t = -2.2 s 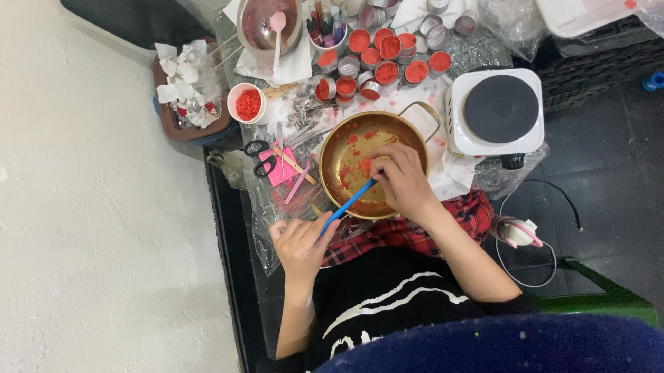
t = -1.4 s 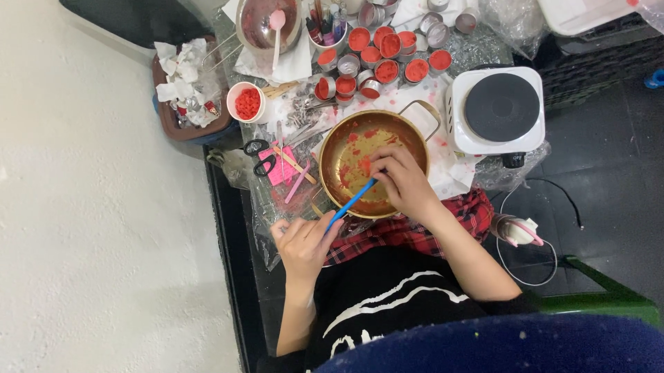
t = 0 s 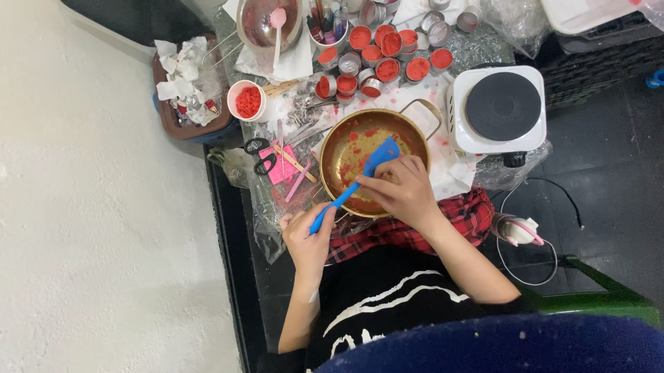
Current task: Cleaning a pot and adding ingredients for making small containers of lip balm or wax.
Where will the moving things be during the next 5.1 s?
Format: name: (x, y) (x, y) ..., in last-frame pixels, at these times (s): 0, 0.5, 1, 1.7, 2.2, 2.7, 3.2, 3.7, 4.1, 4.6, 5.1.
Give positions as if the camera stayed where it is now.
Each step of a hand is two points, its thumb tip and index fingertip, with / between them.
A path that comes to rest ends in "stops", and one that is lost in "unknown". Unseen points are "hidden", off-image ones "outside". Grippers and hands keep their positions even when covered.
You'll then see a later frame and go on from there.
blue silicone spatula: (356, 185) (350, 178) (355, 185) (351, 186) (350, 186) (344, 178) (248, 71) (255, 48) (258, 27) stops
left hand: (333, 209)/(329, 204) (326, 206)/(323, 203) (333, 214)/(327, 208) (326, 215)/(319, 206) (326, 214)/(321, 207) (317, 210)/(312, 205) (244, 112)/(229, 99) (264, 69)/(248, 55) (344, 151)/(333, 113) (382, 192)/(377, 145) (424, 130)/(427, 95)
right hand: (366, 190)/(359, 178) (382, 180)/(380, 166) (391, 163)/(401, 144) (398, 169)/(398, 147) (384, 182)/(381, 171) (383, 178)/(385, 153) (400, 184)/(373, 160) (394, 179)/(366, 150) (384, 133)/(362, 126) (403, 128)/(356, 145) (590, 115)/(570, 86)

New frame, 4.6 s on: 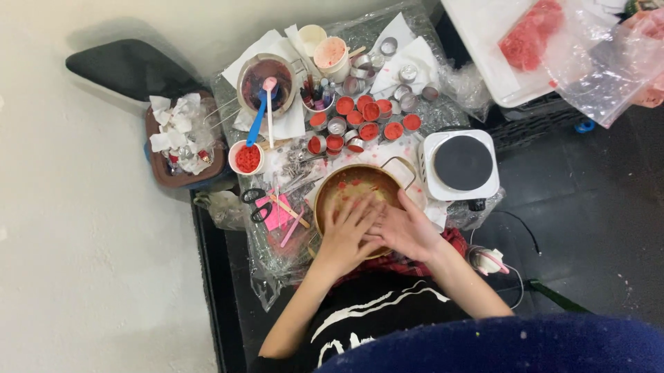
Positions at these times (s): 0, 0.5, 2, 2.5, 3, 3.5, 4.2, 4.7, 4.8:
long-handled pink and white spoon: (270, 111) (270, 111) (270, 111) (270, 111) (270, 111) (270, 111) (461, 110) (434, 140) (417, 141)
clear zip bag of red wax pieces: (581, 54) (581, 54) (505, 53) (332, 154) (328, 170) (301, 179) (319, 165) (343, 161) (349, 163)
left hand: (385, 241)/(379, 200) (419, 188)/(419, 159) (435, 79)/(451, 82) (296, 191)/(269, 177) (275, 202)/(284, 190) (245, 212)/(255, 195) (263, 195)/(275, 183) (285, 183)/(290, 167) (288, 185)/(293, 171)
right hand: (402, 187)/(360, 199) (548, 181)/(531, 156) (564, 48)/(576, 4) (404, 152)/(415, 138) (389, 150)/(392, 142) (334, 109)/(323, 92) (550, 117)/(516, 125) (482, 141)/(468, 147) (462, 143)/(450, 147)

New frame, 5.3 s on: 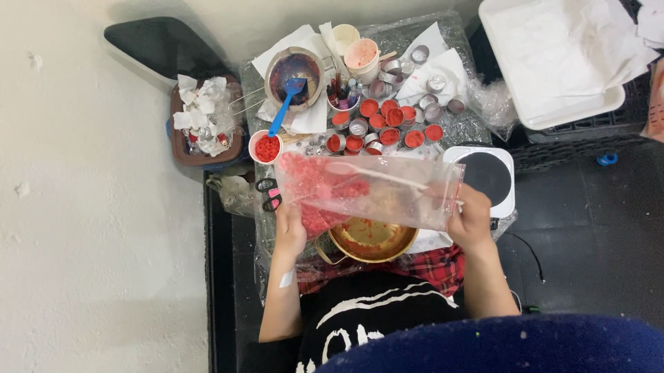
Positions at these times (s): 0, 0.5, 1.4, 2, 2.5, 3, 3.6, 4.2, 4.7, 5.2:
long-handled pink and white spoon: (390, 178) (371, 194) (408, 189) (444, 202) (423, 193) (383, 183) (415, 192) (384, 188) (369, 206) (383, 198)
clear zip bag of red wax pieces: (365, 191) (371, 192) (323, 196) (295, 201) (318, 198) (349, 197) (357, 200) (362, 197) (370, 201) (357, 197)
left hand: (295, 199)/(302, 182) (304, 198)/(311, 183) (259, 204)/(272, 192) (236, 213)/(252, 205) (256, 203)/(270, 190) (281, 198)/(295, 188) (289, 200)/(302, 188) (297, 202)/(308, 192) (305, 199)/(309, 182) (293, 199)/(303, 187)
right hand: (443, 195)/(431, 190) (415, 188)/(403, 196) (461, 192)/(444, 194) (491, 212)/(475, 210) (473, 207)/(458, 202) (431, 201)/(425, 195) (458, 199)/(442, 200) (432, 199)/(421, 195) (409, 198)/(397, 205) (430, 202)/(415, 202)

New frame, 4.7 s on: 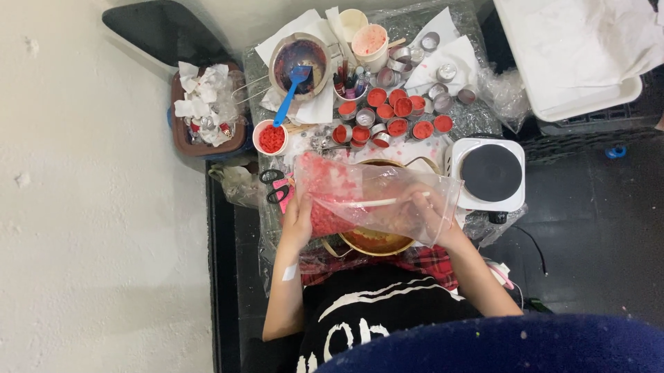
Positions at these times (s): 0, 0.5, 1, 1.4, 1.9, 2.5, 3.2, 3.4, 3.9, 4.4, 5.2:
long-handled pink and white spoon: (373, 203) (387, 195) (429, 197) (446, 200) (429, 196) (364, 192) (358, 196) (366, 191) (408, 197) (446, 202) (363, 180)
clear zip bag of red wax pieces: (373, 197) (360, 193) (319, 196) (293, 194) (314, 195) (352, 194) (352, 193) (341, 191) (306, 197) (290, 197) (344, 195)
left hand: (308, 194)/(312, 177) (295, 194)/(305, 181) (251, 198)/(265, 187) (232, 206)/(245, 195) (249, 198)/(262, 185) (281, 189)/(293, 174) (290, 195)/(302, 180) (279, 196)/(287, 181) (241, 206)/(256, 192) (227, 209)/(238, 195) (277, 194)/(289, 177)
right hand: (415, 196)/(401, 202) (435, 200)/(421, 199) (485, 199)/(465, 200) (497, 214)/(479, 210) (478, 212)/(457, 206) (410, 206)/(409, 203) (398, 192)/(388, 196) (413, 190)/(403, 191) (461, 196)/(442, 195) (494, 218)/(475, 211) (405, 208)/(402, 200)

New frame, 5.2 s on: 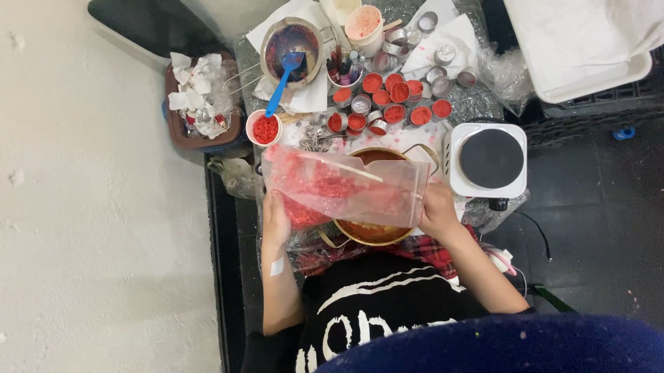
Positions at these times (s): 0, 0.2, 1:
long-handled pink and white spoon: (361, 173) (359, 188) (360, 195)
left hand: (273, 190)/(286, 172) (277, 190)/(289, 171) (291, 192)/(300, 177)

